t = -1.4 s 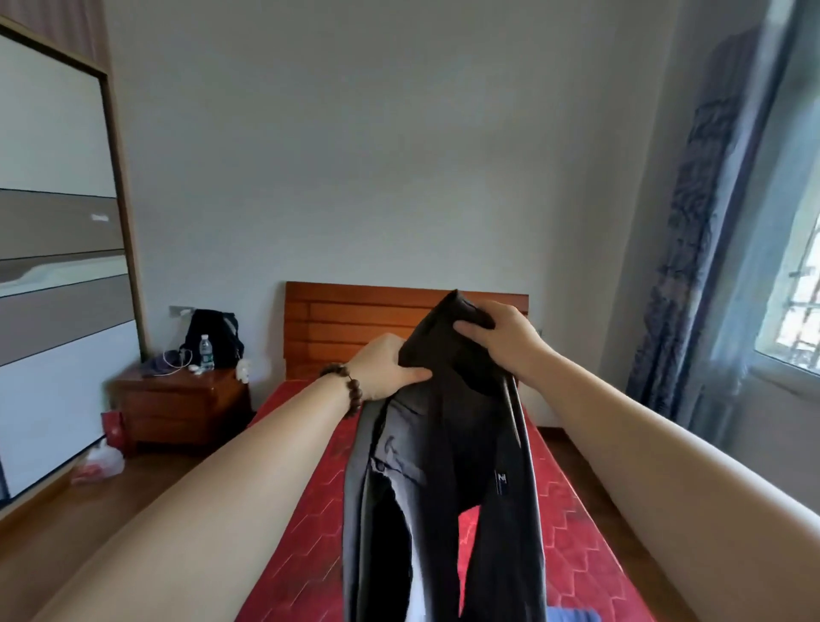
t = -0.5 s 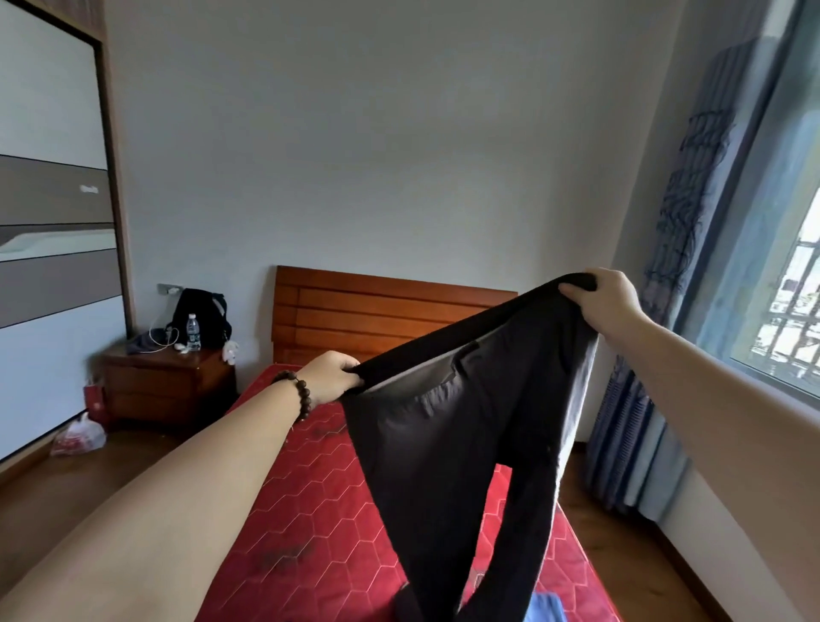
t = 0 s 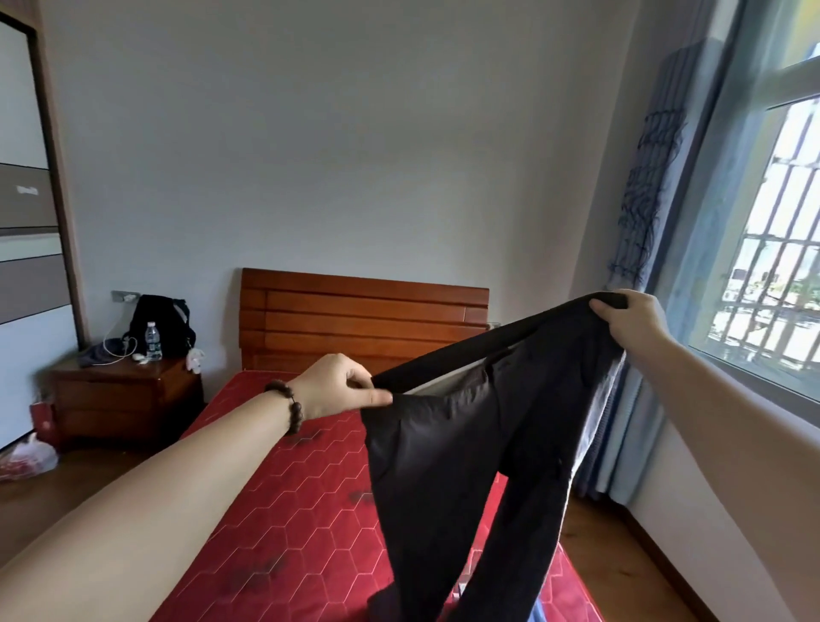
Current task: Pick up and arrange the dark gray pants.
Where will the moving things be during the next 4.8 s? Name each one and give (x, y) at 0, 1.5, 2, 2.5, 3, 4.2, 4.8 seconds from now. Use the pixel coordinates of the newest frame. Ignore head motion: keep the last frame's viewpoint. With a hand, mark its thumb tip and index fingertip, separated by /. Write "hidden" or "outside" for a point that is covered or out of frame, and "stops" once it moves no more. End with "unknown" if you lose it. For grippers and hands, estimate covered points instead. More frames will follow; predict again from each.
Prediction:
dark gray pants: (487, 442) (466, 444) (435, 415) (407, 415) (405, 487) outside (393, 612)
left hand: (388, 397)/(366, 409) (463, 301)/(465, 301) (402, 245)/(401, 239) (359, 281)/(358, 270) (334, 293)/(334, 293) (363, 554)/(355, 558) (359, 489)/(348, 491)
right hand: (586, 302)/(590, 303) (514, 295)/(506, 301) (493, 301)/(485, 299) (461, 301)/(463, 290) (482, 301)/(483, 296) (531, 571)/(534, 565) (437, 492)/(441, 492)

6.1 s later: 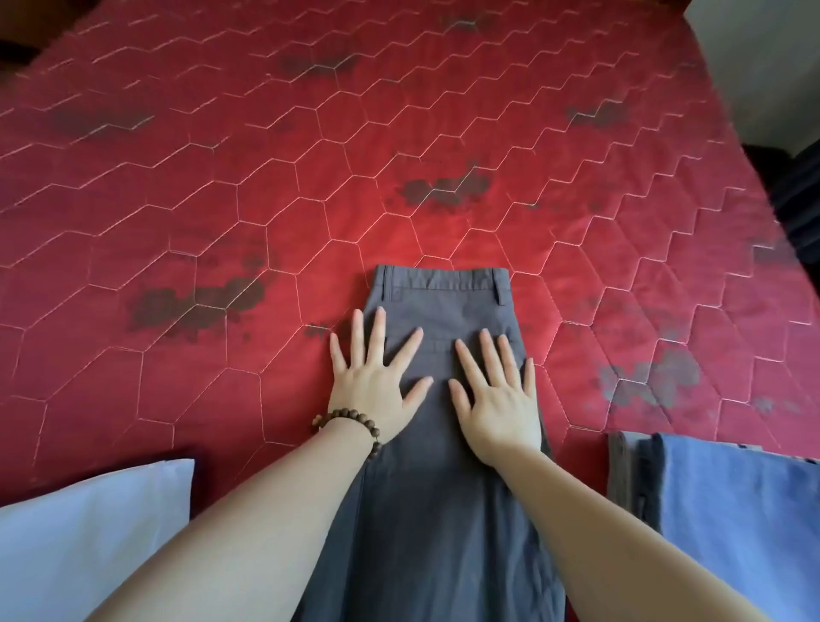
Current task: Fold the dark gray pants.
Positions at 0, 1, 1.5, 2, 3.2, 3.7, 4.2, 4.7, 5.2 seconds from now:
dark gray pants: (436, 462) (435, 463) (422, 558) outside outside outside outside outside outside
left hand: (424, 374)/(415, 326) (419, 436)/(419, 386) outside outside outside outside outside outside outside
right hand: (455, 378)/(463, 338) (433, 445)/(446, 398) outside/(416, 609) outside outside outside outside outside outside

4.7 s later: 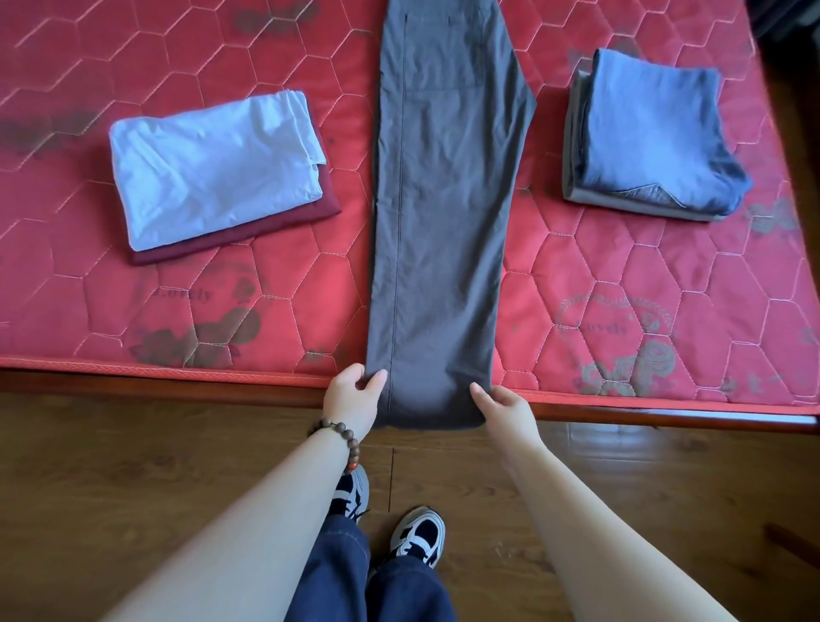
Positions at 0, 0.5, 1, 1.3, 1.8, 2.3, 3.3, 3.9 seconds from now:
dark gray pants: (442, 212) (440, 256) (456, 221) (462, 156) (443, 153) stops
left hand: (382, 371)/(365, 392) (374, 420)/(357, 404) (353, 418)/(392, 401) (361, 278)/(395, 273) (400, 214)/(395, 236) (392, 287)/(379, 293) (411, 101)/(410, 103) (402, 94)/(406, 82)
right hand: (472, 385)/(471, 407) (475, 450)/(475, 415) (519, 465)/(490, 432) (533, 296)/(513, 293) (472, 220)/(478, 241) (481, 302)/(485, 299) (488, 115)/(490, 117) (472, 109)/(469, 96)

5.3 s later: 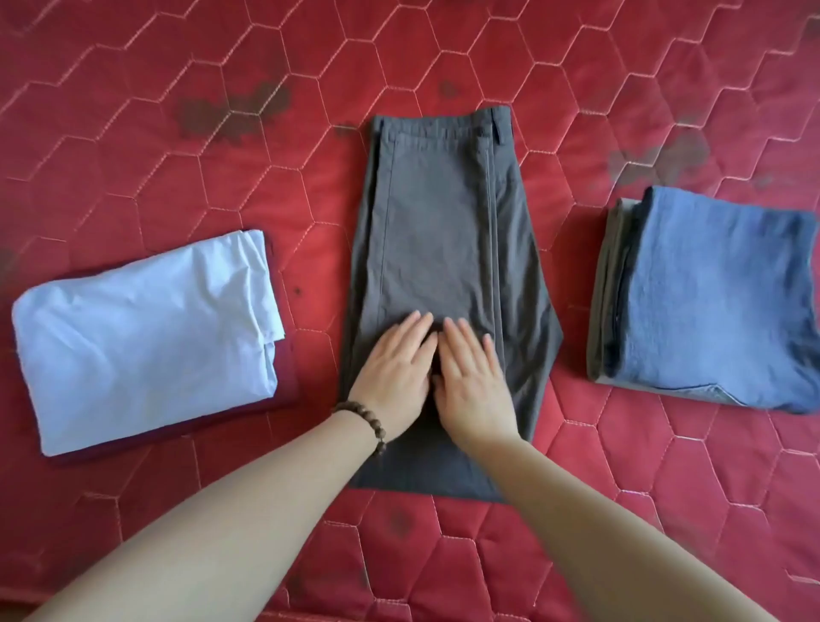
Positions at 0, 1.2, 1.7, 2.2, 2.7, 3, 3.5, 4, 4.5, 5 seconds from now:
dark gray pants: (438, 301) (439, 308) (441, 307) (449, 311) (451, 256) (449, 258) (445, 259) (447, 253) (442, 257) (445, 250)
left hand: (420, 367)/(429, 331) (327, 344)/(380, 306) (336, 366)/(391, 343) (354, 329)/(386, 315) (375, 244)/(380, 248) (360, 241)/(350, 276) (357, 235)/(338, 267) (417, 225)/(417, 188) (431, 222)/(425, 176) (422, 266)/(413, 217)
right hand: (443, 378)/(444, 337) (521, 355)/(502, 315) (555, 376)/(495, 340) (514, 346)/(494, 329) (517, 268)/(514, 272) (528, 268)/(539, 294) (530, 247)/(536, 266) (486, 224)/(492, 192) (448, 207)/(458, 167) (436, 271)/(443, 227)

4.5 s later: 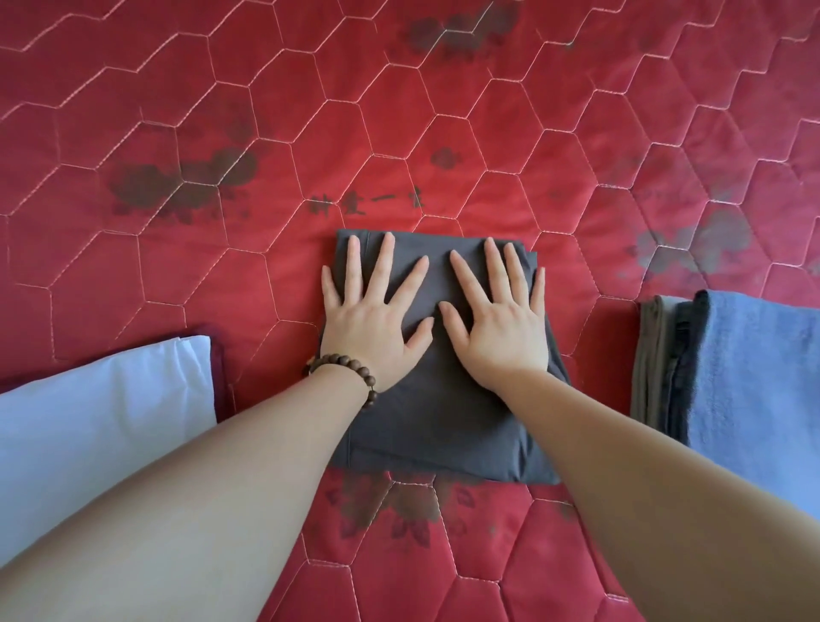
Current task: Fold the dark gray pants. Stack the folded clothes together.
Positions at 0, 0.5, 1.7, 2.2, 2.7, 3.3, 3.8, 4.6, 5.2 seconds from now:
dark gray pants: (438, 359) (442, 353) (397, 394) (397, 394) (397, 394) hidden hidden hidden hidden
folded pants pile topped by blue jeans: (743, 398) (743, 398) (743, 398) (758, 433) (623, 441) (450, 414) (453, 421) (471, 407) (489, 396)
folded white and maroon shirts: (96, 430) (96, 430) (96, 430) (96, 430) (96, 430) (96, 430) (96, 430) (96, 430) (161, 457)
left hand: (425, 320)/(418, 262) (414, 380)/(403, 316) (729, 463)/(731, 379) (729, 436)/(730, 365) (587, 456)/(591, 370) (395, 445)/(372, 367) (423, 400)/(430, 329) (391, 413)/(401, 348) outside
right hand: (446, 302)/(458, 252) (431, 386)/(440, 329) outside outside (744, 479)/outside (525, 425)/(579, 359) (454, 386)/(468, 320) (453, 376)/(470, 313) (122, 466)/(152, 394)

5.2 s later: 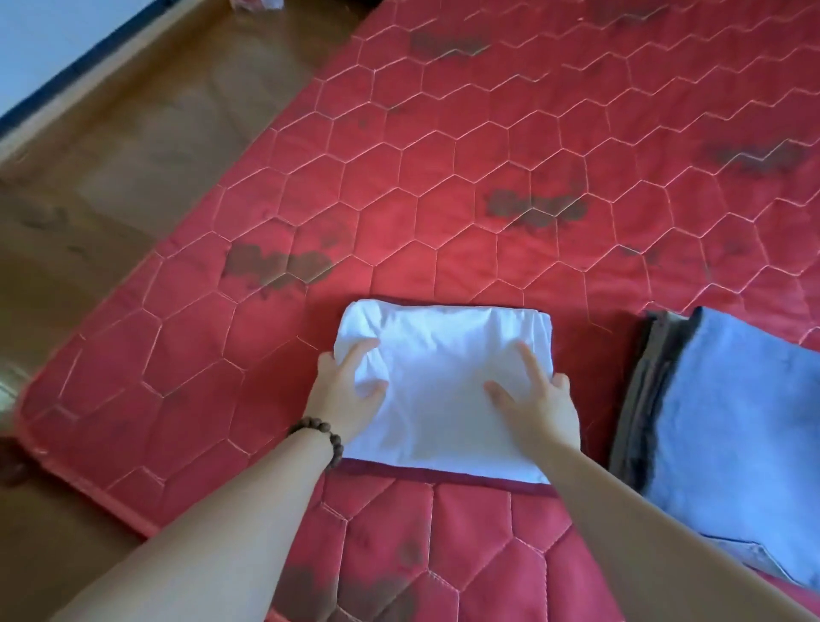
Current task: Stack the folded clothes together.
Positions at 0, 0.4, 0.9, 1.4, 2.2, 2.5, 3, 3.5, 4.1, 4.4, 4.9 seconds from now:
folded pants pile topped by blue jeans: (730, 442) (730, 442) (730, 442) (730, 442) (713, 329) (713, 329) (696, 385) (689, 388) (676, 403) (721, 408) hidden
folded white and maroon shirts: (442, 391) (511, 394) outside (775, 459) (758, 454) (762, 460) (742, 536) (732, 544) (729, 579) outside hidden
left hand: (382, 383)/(380, 341) (448, 365)/(460, 317) (757, 415)/(776, 355) (776, 437)/(795, 389) (731, 431)/(732, 355) (733, 438)/(727, 358) (719, 518)/(690, 420) (700, 524)/(690, 429) (679, 553)/(677, 464) outside/(750, 544) unknown
right hand: (489, 380)/(516, 339) (569, 387)/(579, 341) outside (801, 446)/(811, 392) (810, 459)/outside (807, 461)/outside (801, 549)/outside (800, 572)/outside (811, 614)/outside outside unknown

